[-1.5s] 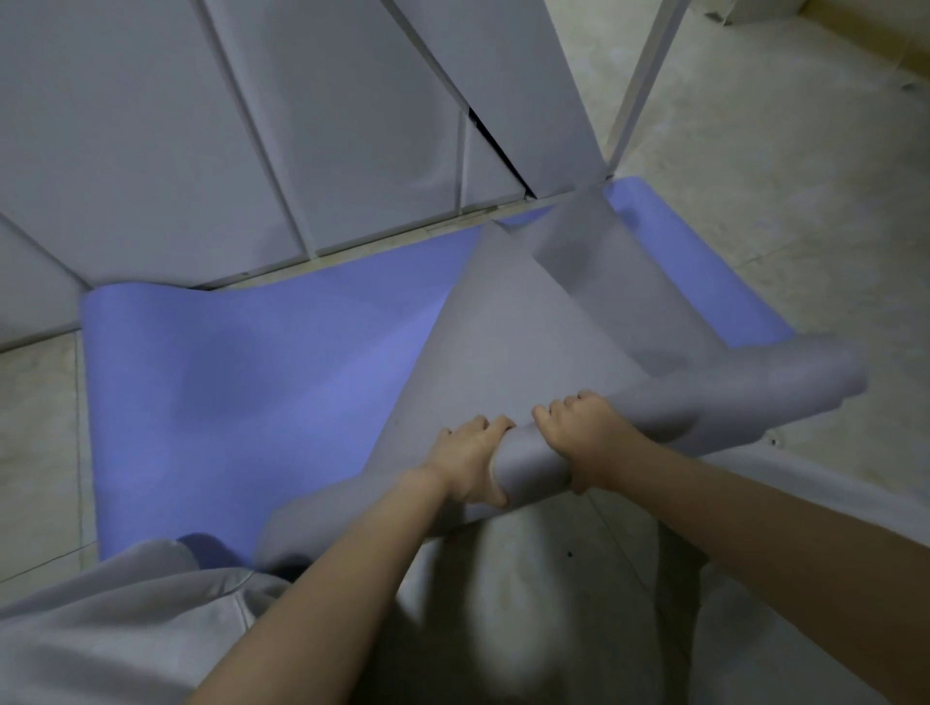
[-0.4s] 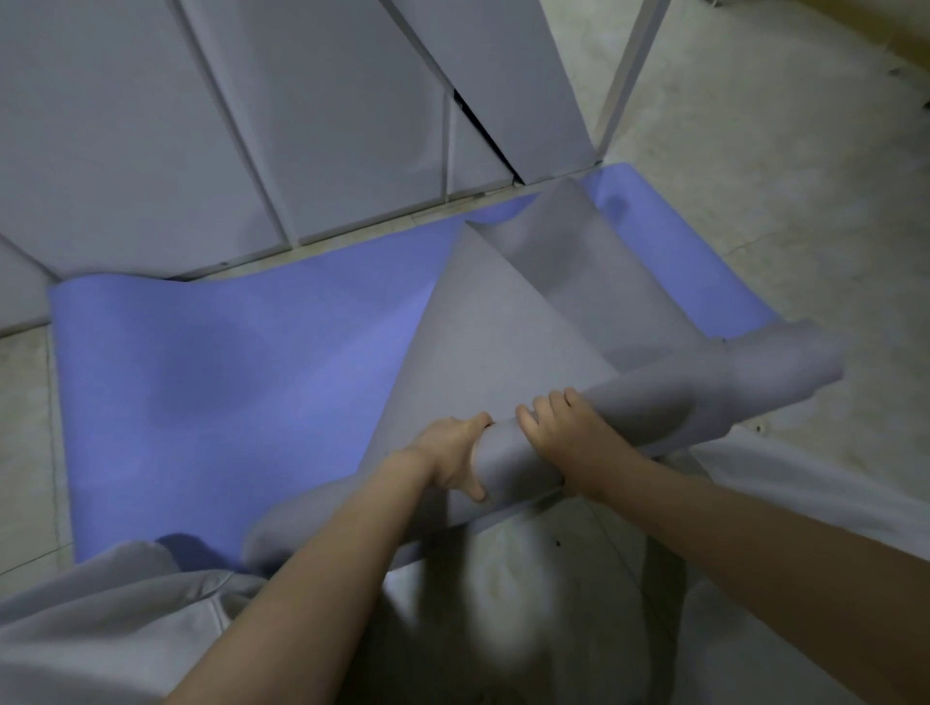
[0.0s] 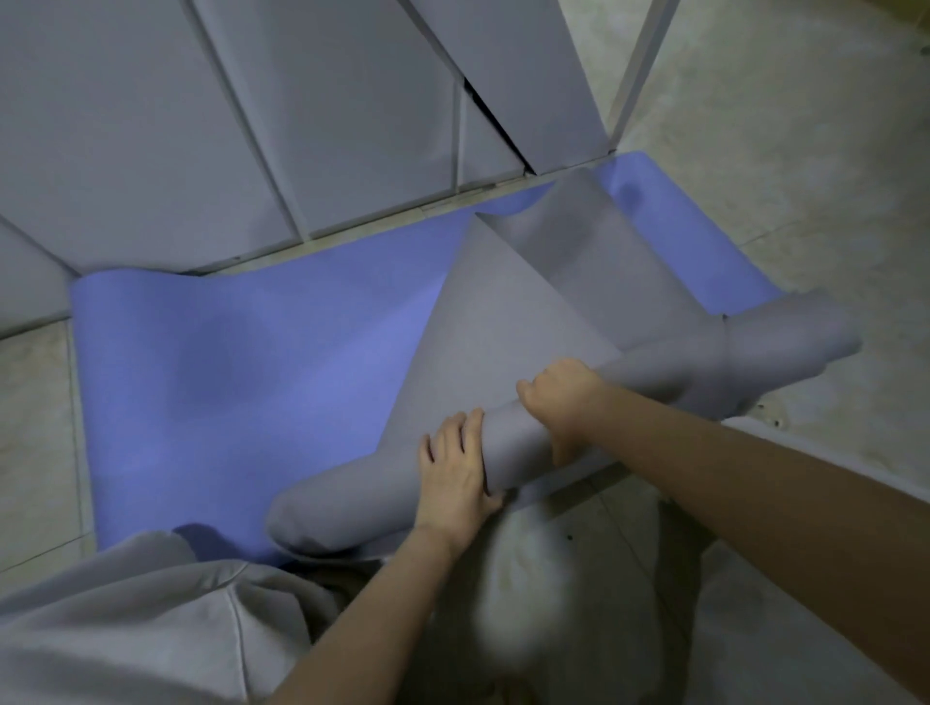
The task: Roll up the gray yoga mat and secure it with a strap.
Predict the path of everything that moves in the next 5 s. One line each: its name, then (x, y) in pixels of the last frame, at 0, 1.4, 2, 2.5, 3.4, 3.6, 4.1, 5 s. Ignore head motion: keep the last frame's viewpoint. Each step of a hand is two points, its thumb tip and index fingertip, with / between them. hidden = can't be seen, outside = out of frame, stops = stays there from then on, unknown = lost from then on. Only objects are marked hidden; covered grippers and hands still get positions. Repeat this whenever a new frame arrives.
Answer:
gray yoga mat: (545, 385) (533, 380) (469, 341) (496, 386) (503, 402) (505, 402) (478, 360) (396, 253)
left hand: (508, 515)/(474, 419) (459, 451)/(460, 383) (397, 408)/(403, 324) (412, 427)/(412, 419) (413, 386)/(372, 388) (414, 389)/(378, 385) (388, 319)/(370, 314) (234, 150)/(201, 128)
right hand: (547, 450)/(525, 390) (586, 452)/(552, 371) (541, 415)/(521, 344) (536, 411)/(516, 398) (549, 424)/(516, 390) (553, 429)/(521, 394) (557, 413)/(530, 363) (558, 342)/(520, 257)

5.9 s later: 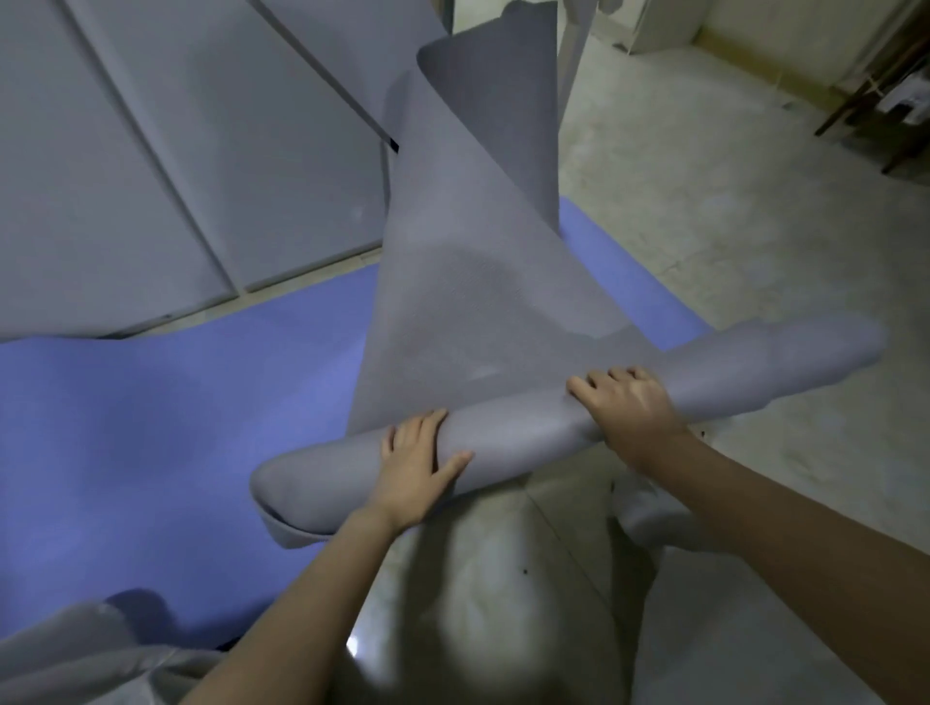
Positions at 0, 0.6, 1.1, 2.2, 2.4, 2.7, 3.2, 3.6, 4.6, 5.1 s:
gray yoga mat: (516, 385) (497, 342) (484, 336) (573, 364) (581, 375) (604, 389) (595, 384) (537, 347) (589, 473) (573, 465)
left hand: (471, 448)/(442, 407) (426, 401)/(454, 348) (353, 374)/(344, 347) (283, 369)/(299, 367) (316, 374)/(332, 359) (362, 403)/(331, 365) (426, 424)/(464, 337) (360, 329)/(416, 273) (472, 516)/(481, 433) (494, 500)/(492, 428)
right hand: (607, 407)/(592, 407) (552, 454)/(545, 355) (495, 408)/(490, 337) (611, 435)/(612, 361) (632, 442)/(637, 368) (636, 439)/(639, 376) (623, 421)/(611, 362) (567, 406)/(572, 335) (521, 505)/(500, 426) (556, 483)/(536, 391)

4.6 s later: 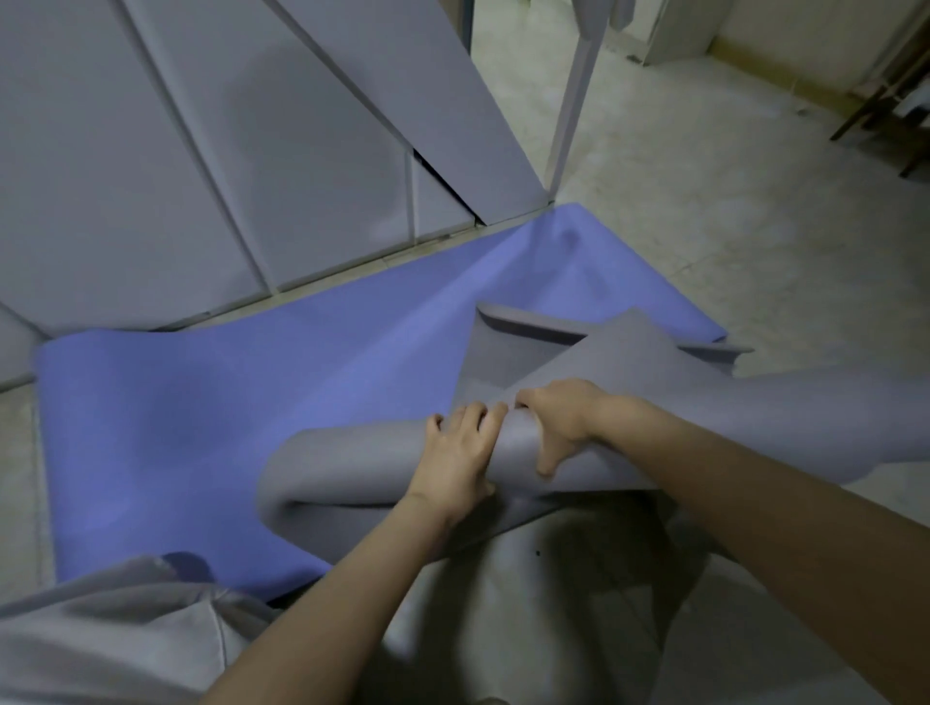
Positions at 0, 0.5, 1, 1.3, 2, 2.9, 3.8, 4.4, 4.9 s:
gray yoga mat: (596, 443) (580, 435) (595, 444) (586, 421) (495, 443) (471, 439) (465, 435) (416, 348) (397, 335)
left hand: (488, 482)/(497, 409) (509, 466)/(507, 404) (519, 507)/(486, 397) (528, 443)/(525, 391) (434, 492)/(454, 448) (422, 414)/(416, 411) (387, 401)/(380, 411) (301, 279)/(292, 293) (257, 278)/(248, 268)
right hand: (533, 469)/(515, 402) (565, 450)/(547, 368) (547, 451)/(538, 372) (578, 448)/(561, 364) (533, 496)/(517, 444) (485, 456)/(476, 412) (489, 450)/(476, 410) (447, 374)/(436, 324) (440, 351)/(420, 296)

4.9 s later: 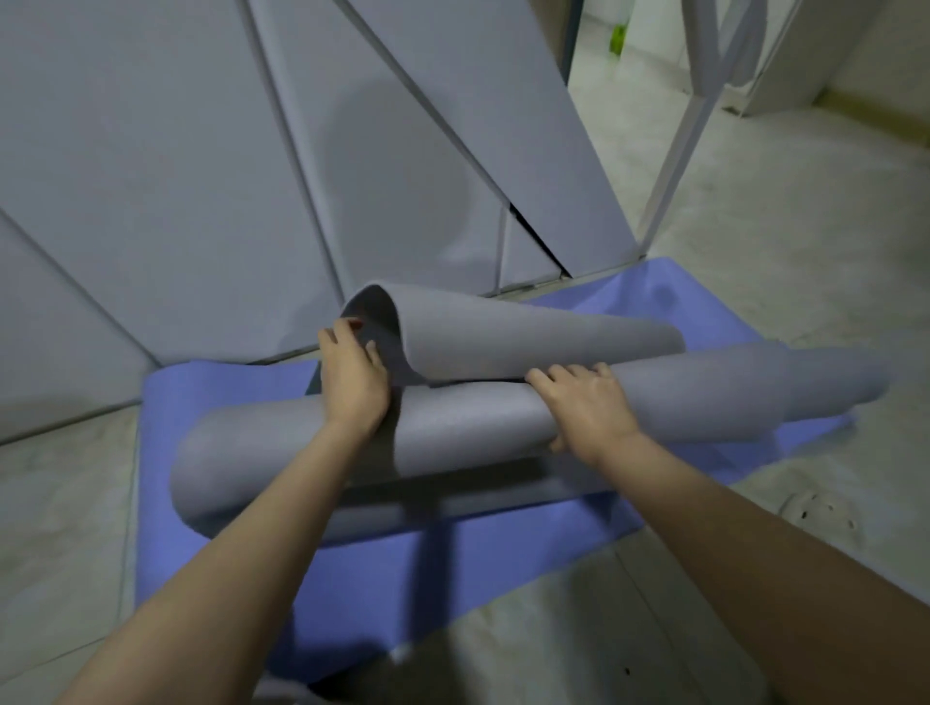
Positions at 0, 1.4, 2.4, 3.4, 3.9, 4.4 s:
gray yoga mat: (501, 414) (551, 511) (549, 545) (556, 569) (559, 579) (579, 583)
left hand: (365, 343)/(356, 331) (500, 601)/(526, 481) (535, 666)/(505, 534) (528, 618)/(533, 520) (533, 701)/(510, 547) (525, 656)/(557, 553)
right hand: (547, 437)/(529, 372) (571, 546)/(574, 482) (573, 593)/(568, 502) (588, 626)/(576, 522) (588, 630)/(587, 536) (595, 621)/(617, 561)

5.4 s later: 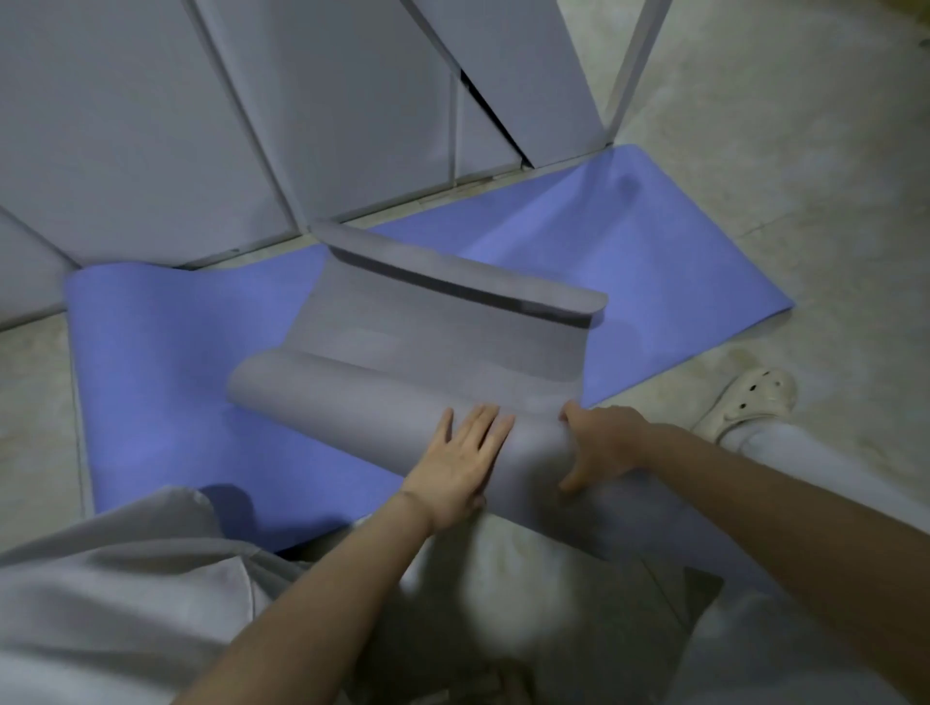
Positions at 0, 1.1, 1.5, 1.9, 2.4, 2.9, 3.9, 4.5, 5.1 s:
gray yoga mat: (526, 451) (525, 430) (526, 445) (523, 445) (535, 425) (546, 411) (559, 425) (554, 426) (544, 411)
left hand: (482, 488)/(504, 404) (493, 460)/(518, 384) (490, 486)/(501, 391) (466, 520)/(491, 407) (499, 447)/(523, 382) (513, 429)/(538, 352) (524, 462)/(550, 384) (545, 453)/(570, 374) (540, 438)/(482, 416)
right hand: (554, 492)/(563, 418) (539, 462)/(539, 376) (541, 474)/(551, 404) (531, 471)/(547, 414) (542, 469)/(559, 385) (557, 438)/(566, 348) (557, 443)/(592, 396) (548, 456)/(584, 390) (559, 436)/(596, 385)

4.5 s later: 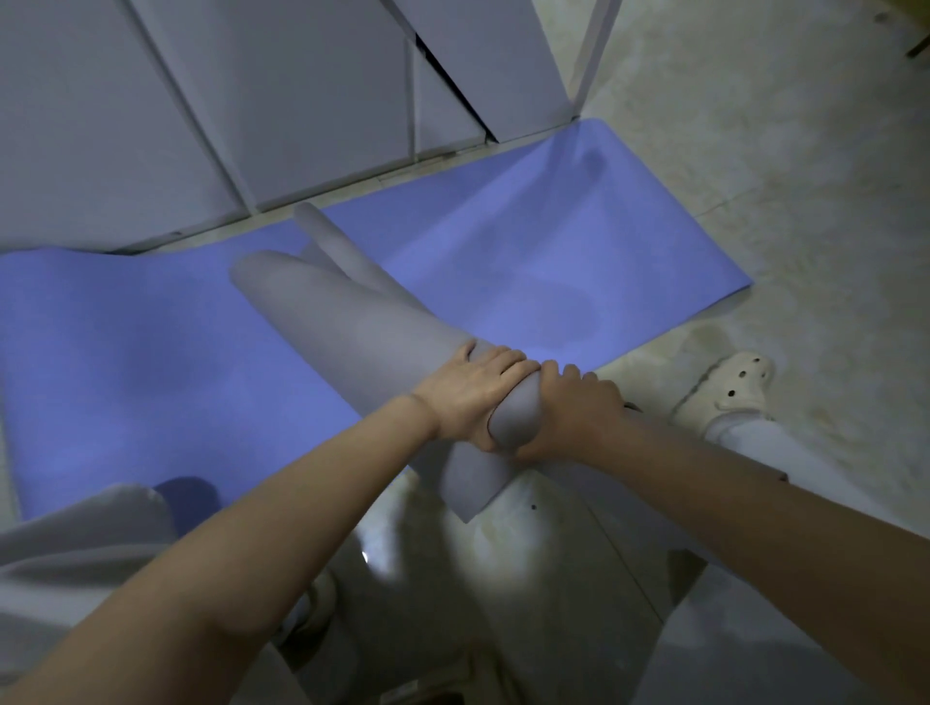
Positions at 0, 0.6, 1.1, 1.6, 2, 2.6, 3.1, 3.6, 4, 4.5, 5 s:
gray yoga mat: (516, 414) (505, 400) (476, 352) (426, 184) (472, 320) (456, 383) (450, 420) (424, 399) (418, 394) (433, 320) (421, 314)
left hand: (507, 442)/(532, 360) (501, 428)/(443, 406) (414, 323)/(407, 325) (341, 174)/(360, 169) (389, 329)/(402, 327) (423, 418)/(408, 334) (406, 451)/(423, 379) (436, 360)/(439, 327) (428, 323)/(432, 279) (429, 201)/(418, 203) (390, 257)/(394, 240)
right hand: (509, 446)/(546, 377) (519, 426)/(557, 371) (497, 393)/(526, 324) (488, 241)/(490, 111) (503, 362)/(497, 277) (536, 457)/(527, 383) (510, 470)/(506, 409) (513, 438)/(505, 389) (509, 439)/(498, 388) (518, 379)/(515, 341) (515, 329)/(497, 312)

